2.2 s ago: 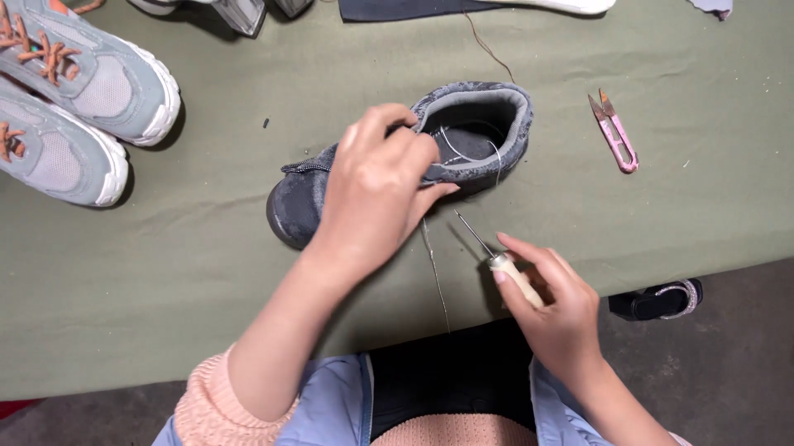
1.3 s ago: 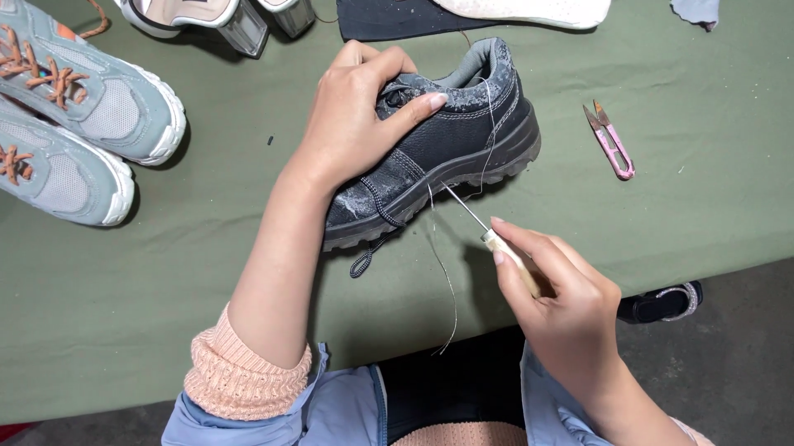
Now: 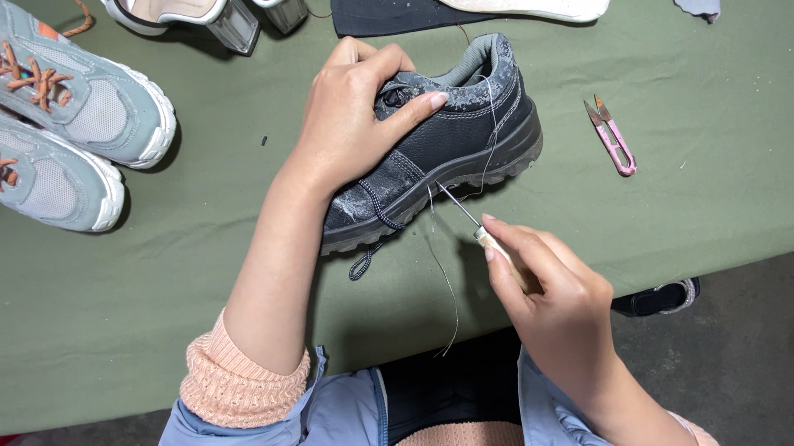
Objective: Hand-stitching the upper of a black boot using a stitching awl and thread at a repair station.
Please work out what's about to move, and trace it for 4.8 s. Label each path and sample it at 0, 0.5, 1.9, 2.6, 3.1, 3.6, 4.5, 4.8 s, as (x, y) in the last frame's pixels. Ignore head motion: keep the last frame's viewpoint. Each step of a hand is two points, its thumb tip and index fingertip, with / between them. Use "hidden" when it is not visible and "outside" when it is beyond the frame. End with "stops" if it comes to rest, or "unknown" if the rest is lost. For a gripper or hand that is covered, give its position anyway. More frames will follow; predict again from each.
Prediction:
black boot: (434, 145) (435, 148) (434, 195) (428, 214) (426, 219) (424, 213) (411, 148) (402, 137)
wooden-handled stitching awl: (490, 243) (485, 243) (480, 289) (469, 306) (480, 328) (477, 320) (471, 216) (464, 183)
left hand: (439, 98)/(412, 86) (443, 103)/(416, 88) (477, 217)/(424, 203) (424, 261)/(404, 272) (410, 274)/(402, 295) (411, 271)/(423, 248) (393, 134)/(379, 110) (388, 110)/(376, 98)
right hand: (496, 248)/(487, 226) (495, 251)/(485, 230) (476, 305)/(483, 266) (466, 319)/(474, 287) (465, 326)/(469, 332) (466, 320)/(458, 305) (484, 236)/(445, 194) (464, 185)/(438, 172)

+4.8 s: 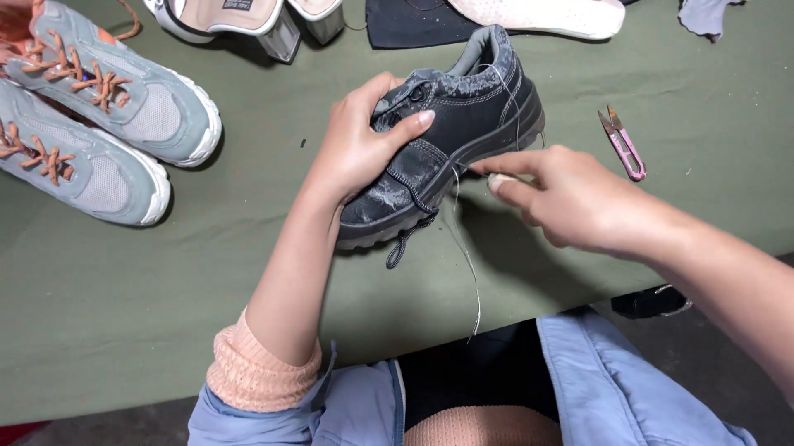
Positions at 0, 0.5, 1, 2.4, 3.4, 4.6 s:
black boot: (440, 139) (450, 150) (459, 156) (471, 236) (494, 255) (474, 234)
wooden-handled stitching awl: (496, 181) (493, 194) (490, 205) hidden hidden hidden
left hand: (430, 114)/(417, 103) (437, 124)/(416, 117) (445, 139)/(423, 127) (453, 333)/(437, 291) (523, 346)/(484, 297) (522, 284)/(513, 301)
right hand: (498, 182)/(470, 171) (501, 194)/(474, 175) (512, 229)/(468, 181) (489, 335)/(499, 342) (473, 324)/(473, 347) (466, 331)/(461, 341)

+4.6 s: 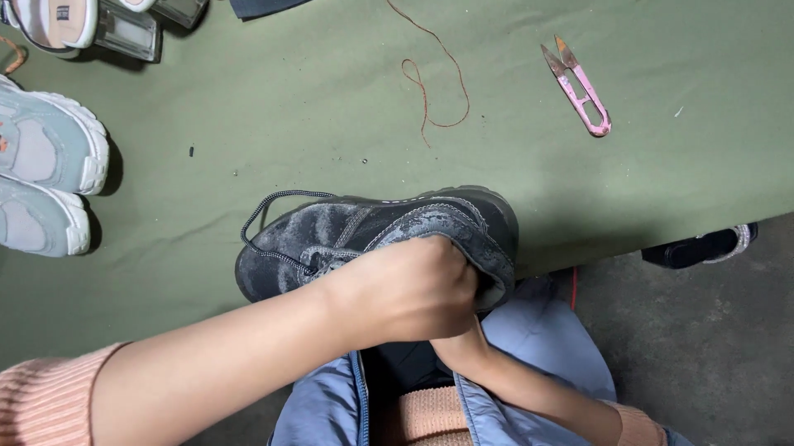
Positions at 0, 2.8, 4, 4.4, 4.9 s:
black boot: (385, 235) (383, 256) (405, 236) stops
white stitching thread: hidden (449, 217) (451, 262) (455, 258) (457, 258)
left hand: (442, 289)/(431, 310) (408, 219)/(410, 231) (400, 192)/(399, 210) (396, 188)/(397, 209) (394, 188)/(399, 210)
right hand: (431, 317)/(426, 327) (444, 420)/(448, 423) (418, 298)/(408, 300) (420, 302)/(411, 294) (423, 300)/(423, 303)

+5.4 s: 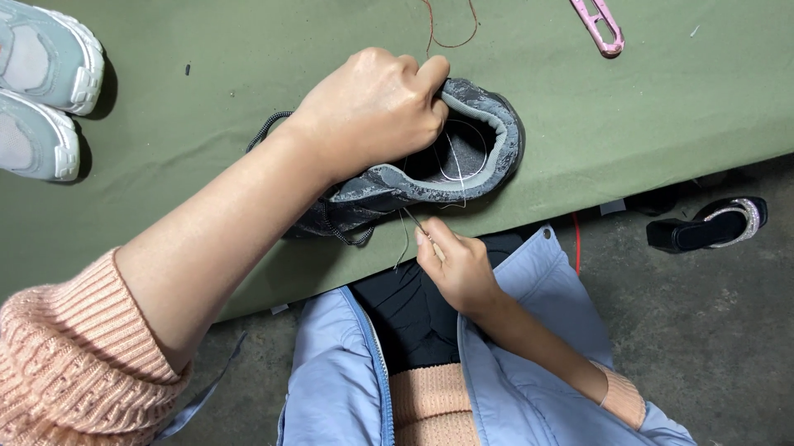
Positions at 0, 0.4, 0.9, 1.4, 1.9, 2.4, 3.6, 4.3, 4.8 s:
black boot: (403, 171) (408, 156) (400, 165) (383, 155) (347, 117) (338, 118) (338, 118) (338, 118) (328, 105)
wooden-handled stitching awl: (429, 239) (452, 271) (474, 273) (548, 159) (504, 133) (486, 137) stops
white stitching thread: (457, 167) (421, 229) (394, 204) (394, 204) (394, 204) (394, 204) (363, 173) (357, 167) (341, 178)
left hand: (398, 100)/(398, 122) (429, 88)/(408, 96) (447, 136)/(412, 118) (329, 132)/(333, 131) (258, 73)/(251, 93) (370, 219)/(332, 217) (229, 173)/(255, 207) (150, 202)/(205, 184) (332, 166)/(341, 161)
right hand: (421, 236)/(429, 246) (446, 274)/(448, 296) (462, 261)/(461, 249) (560, 155)/(572, 118) (537, 135)/(551, 90) (512, 146)/(512, 122) (395, 171)/(400, 169) (392, 171)/(391, 180) (373, 215)/(379, 208)

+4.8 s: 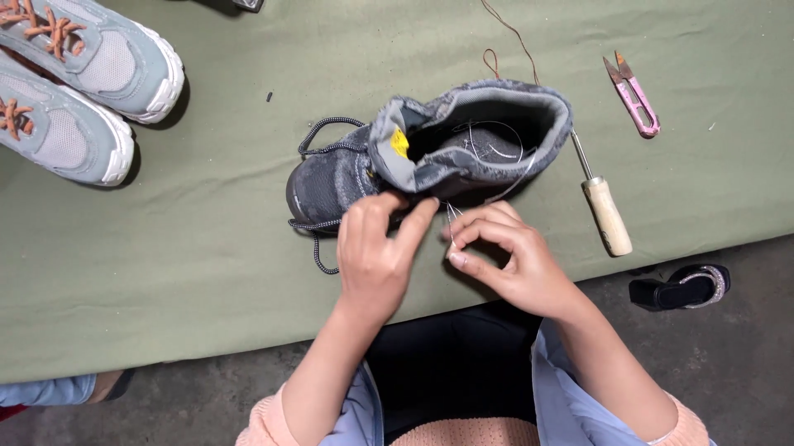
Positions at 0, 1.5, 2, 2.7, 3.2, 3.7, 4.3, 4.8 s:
black boot: (424, 155) (422, 102) (422, 100) (423, 116) (422, 117) (422, 140) (426, 168) (426, 168)
white stitching thread: (452, 223) (454, 192) (460, 190) (449, 199) (443, 208) (454, 216) (475, 235) (489, 181)
left hand: (422, 210)/(431, 206) (412, 138)/(388, 144) (440, 165)/(396, 175) (422, 189)/(422, 185) (409, 189)/(436, 189) (403, 213)/(433, 216) (477, 242)/(474, 231) (480, 212)/(463, 227)
right hand: (449, 258)/(452, 252) (459, 242)/(452, 236) (467, 248)/(457, 218) (431, 209)/(420, 192) (444, 218)/(424, 205) (477, 246)/(491, 243) (490, 294)/(500, 293) (511, 226)/(497, 195)

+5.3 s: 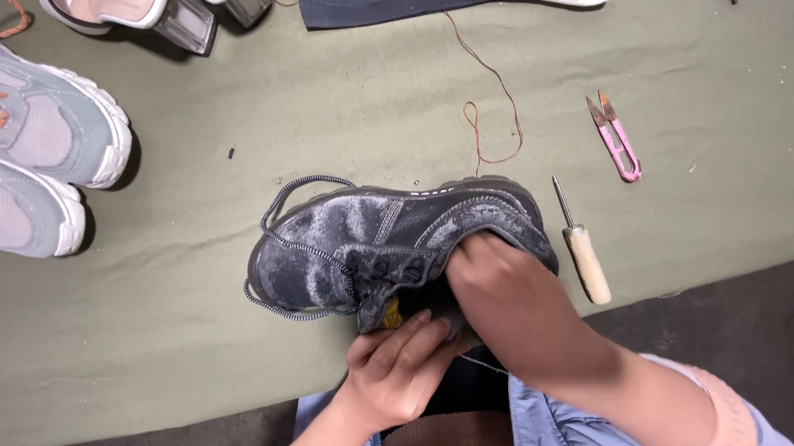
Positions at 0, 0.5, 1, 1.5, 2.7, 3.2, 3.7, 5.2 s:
black boot: (403, 248) (401, 243) (403, 251) (404, 252) (393, 222) (391, 220) (391, 220) (403, 172)
white stitching thread: (484, 364) (473, 379) (468, 397) (466, 397) (472, 222) (473, 186) (486, 211) (435, 242)
left hand: (466, 341)/(462, 337) (463, 357)/(460, 346) (457, 365)/(453, 365) (461, 366)/(452, 364) (442, 293)/(428, 290) (467, 317)/(454, 317) (480, 309)/(464, 313) (440, 152)/(395, 127)
right hand: (470, 283)/(460, 290) (445, 255)/(435, 256) (415, 282)/(426, 275) (433, 300)/(438, 297) (530, 124)/(513, 168) unknown

